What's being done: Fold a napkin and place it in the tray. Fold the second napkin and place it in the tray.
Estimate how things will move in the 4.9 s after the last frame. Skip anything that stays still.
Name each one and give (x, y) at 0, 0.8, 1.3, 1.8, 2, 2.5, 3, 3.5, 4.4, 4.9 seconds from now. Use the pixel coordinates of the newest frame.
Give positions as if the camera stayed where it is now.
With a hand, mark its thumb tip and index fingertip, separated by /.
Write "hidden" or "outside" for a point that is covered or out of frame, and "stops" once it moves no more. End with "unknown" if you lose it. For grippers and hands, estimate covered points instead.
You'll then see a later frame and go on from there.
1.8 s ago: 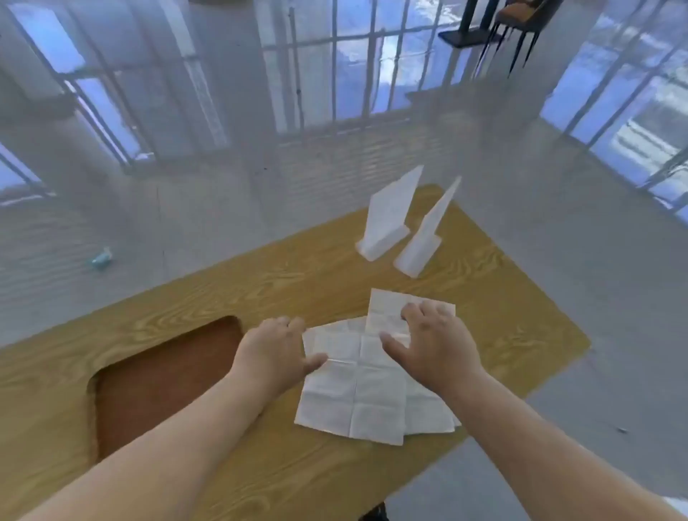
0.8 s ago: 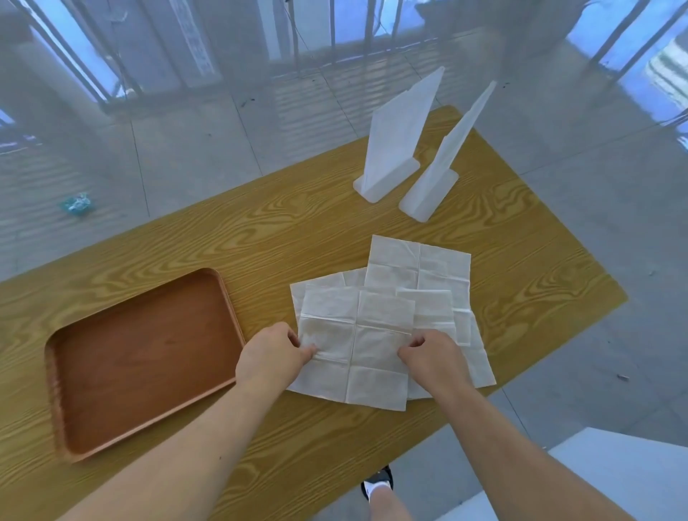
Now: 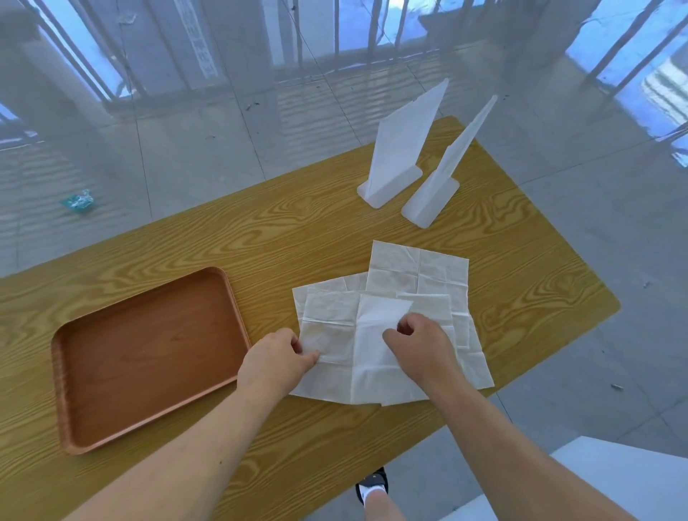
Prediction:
white paper napkin: (354, 348) (327, 346) (324, 326) (328, 294) (329, 275) (271, 271) (163, 324) (147, 347) stops
white paper napkin: (430, 310) (430, 310) (430, 310) (430, 310) (430, 310) (430, 310) (430, 310) (430, 310) (430, 310) (403, 345)
left hand: (316, 348)/(297, 354) (305, 354)/(295, 350) (316, 361)/(301, 302) (335, 315)/(328, 284) (326, 275)/(319, 276) (249, 251)/(260, 252) (100, 305)/(131, 314) (113, 359)/(99, 352) (312, 330)/(301, 329) (362, 330)/(344, 328)
right hand: (390, 335)/(400, 343) (346, 360)/(355, 365) (336, 347)/(327, 335) (341, 294)/(359, 239) (347, 269)/(346, 233) (282, 247)/(267, 245) (192, 298)/(160, 308) (163, 342)/(158, 326) (393, 330)/(407, 313) (447, 343)/(457, 347)

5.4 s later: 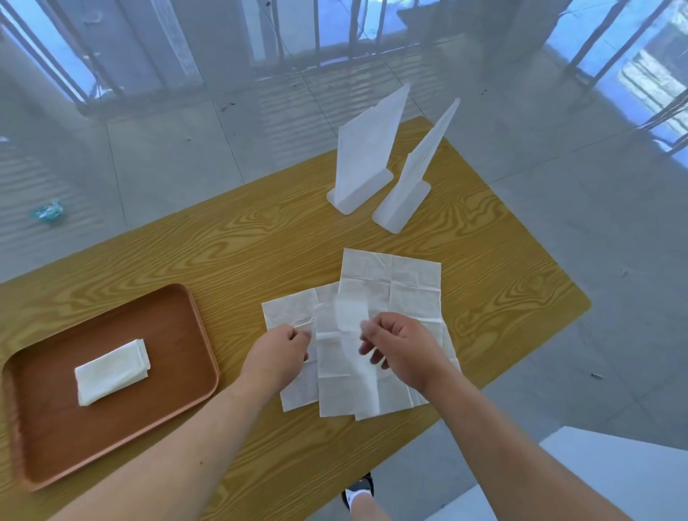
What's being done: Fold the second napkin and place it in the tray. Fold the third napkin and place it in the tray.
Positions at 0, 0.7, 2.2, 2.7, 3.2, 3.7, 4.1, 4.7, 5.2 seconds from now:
white paper napkin: (353, 357) (341, 359) (131, 348) (79, 374) (109, 371) stops
left hand: (303, 329)/(305, 348) (314, 348)/(309, 362) (85, 349)/(105, 344) outside/(32, 373) (78, 384)/(51, 358) (226, 352)/(220, 356) (325, 335)/(320, 337) (353, 344)/(342, 331) (351, 351)/(342, 331)
right hand: (362, 326)/(364, 344) (366, 374)/(382, 378) (117, 324)/(120, 321) (107, 346)/(59, 362) (133, 352)/(143, 320) (336, 316)/(342, 309) (429, 318)/(446, 322) (428, 311)/(441, 311) (432, 305)/(443, 309)

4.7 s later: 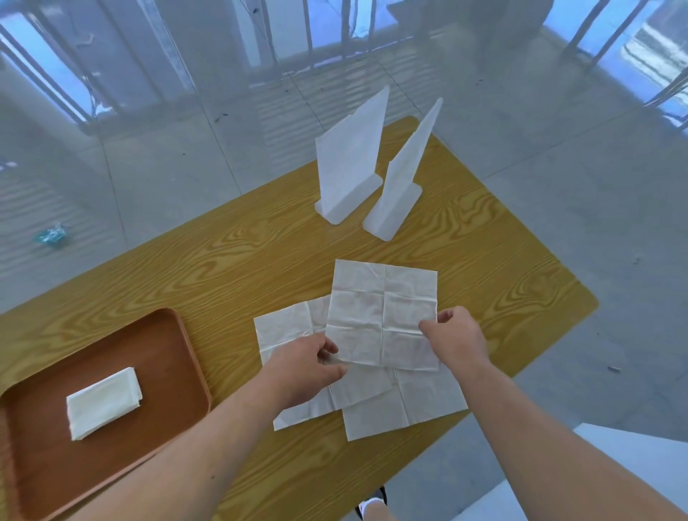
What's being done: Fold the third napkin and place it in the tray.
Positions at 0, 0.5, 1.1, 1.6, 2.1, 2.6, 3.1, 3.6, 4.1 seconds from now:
white paper napkin: (384, 316) (383, 316) (382, 314) (381, 314) (376, 311) (284, 345) (180, 366) (156, 350) (172, 363)
left hand: (346, 362)/(335, 347) (344, 369)/(335, 348) (343, 375)/(335, 352) (344, 374)/(335, 353) (322, 323)/(300, 291) (246, 341)/(262, 330) (121, 336)/(160, 329) (88, 357)/(112, 349) (105, 367)/(115, 357)
right hand: (424, 321)/(438, 321) (428, 315)/(440, 318) (430, 307)/(437, 297) (421, 313)/(412, 300) (399, 277)/(387, 270) (296, 278)/(279, 262) (239, 313)/(186, 382) (195, 315)/(188, 321) (188, 338)/(190, 337)

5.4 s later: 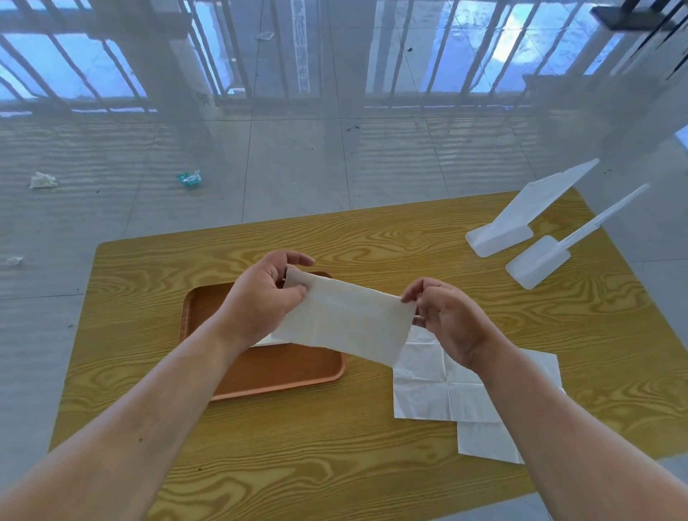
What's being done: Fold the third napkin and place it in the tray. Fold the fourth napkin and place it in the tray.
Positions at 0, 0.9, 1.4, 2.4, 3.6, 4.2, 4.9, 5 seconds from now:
white paper napkin: (346, 317) (340, 313) (336, 302) (310, 296) (262, 326) stops
white paper napkin: (444, 374) (444, 374) (444, 374) (444, 374) (444, 374) (444, 374) (444, 361) (441, 360)
left hand: (303, 287)/(312, 267) (324, 314)/(296, 279) (325, 307)/(309, 273) (298, 291)/(298, 294) (262, 324)/(261, 318) (431, 333)/(431, 310) (418, 329)/(386, 310) (415, 335)/(389, 320)
right hand: (419, 307)/(400, 302) (345, 297)/(340, 291) (343, 299)/(361, 249) (324, 285)/(312, 282) (326, 321)/(328, 315) (492, 374)/(502, 360) (486, 380)/(495, 395) (467, 377)/(479, 388)

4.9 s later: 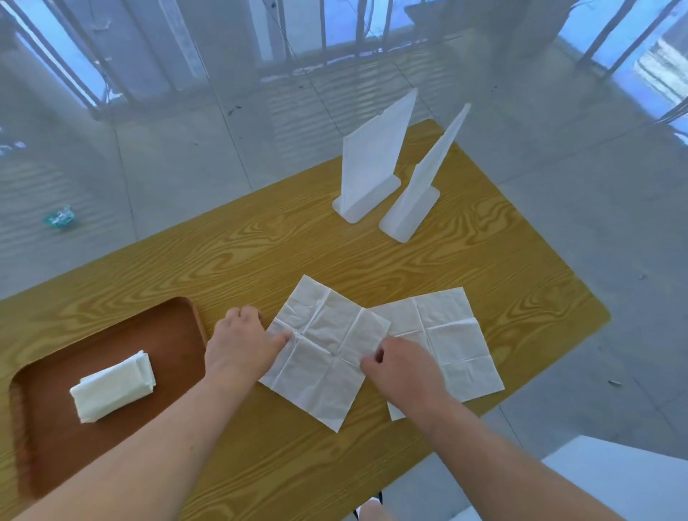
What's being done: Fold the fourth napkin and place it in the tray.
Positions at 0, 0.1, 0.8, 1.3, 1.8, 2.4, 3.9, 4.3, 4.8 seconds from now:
white paper napkin: (324, 351) (323, 351) (310, 347) (252, 332) (241, 337) (227, 306) (231, 360) (226, 348) (211, 353)
left hand: (290, 328)/(257, 316) (291, 334)/(265, 325) (287, 328)/(298, 322) (208, 313)/(230, 303) (182, 346)/(201, 338) (151, 310)/(197, 328) (172, 322)/(161, 302) (212, 362)/(189, 300) (209, 355)/(196, 314)
right hand: (368, 357)/(380, 369) (349, 361)/(365, 366) (346, 335)/(365, 324) (272, 329)/(268, 323) (289, 328)/(265, 323) (302, 327)/(277, 320) (244, 343)/(231, 340) (243, 343)/(252, 305) (248, 337)/(238, 304)

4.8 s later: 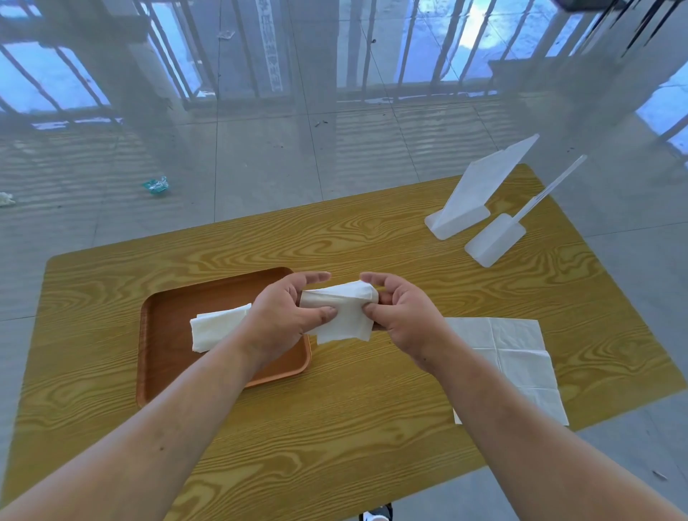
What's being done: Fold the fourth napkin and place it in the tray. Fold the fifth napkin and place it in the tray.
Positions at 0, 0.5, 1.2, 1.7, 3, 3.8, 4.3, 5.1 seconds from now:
white paper napkin: (342, 310) (344, 317) (260, 315) (218, 307) (219, 325) stops
white paper napkin: (504, 367) (504, 367) (504, 367) (504, 367) (504, 367) (403, 369) (394, 366) (367, 333)
left hand: (336, 313)/(331, 278) (338, 324)/(333, 313) (247, 296)/(258, 296) (175, 294)/(202, 303) (233, 341)/(232, 324) (388, 369)/(388, 348) (370, 361)/(365, 346) (348, 297)/(349, 299)
right hand: (366, 307)/(360, 279) (359, 294)/(351, 296) (272, 308)/(259, 296) (244, 311)/(221, 305) (276, 342)/(266, 311) (428, 379)/(418, 353) (435, 357)/(432, 354) (408, 323)/(405, 327)

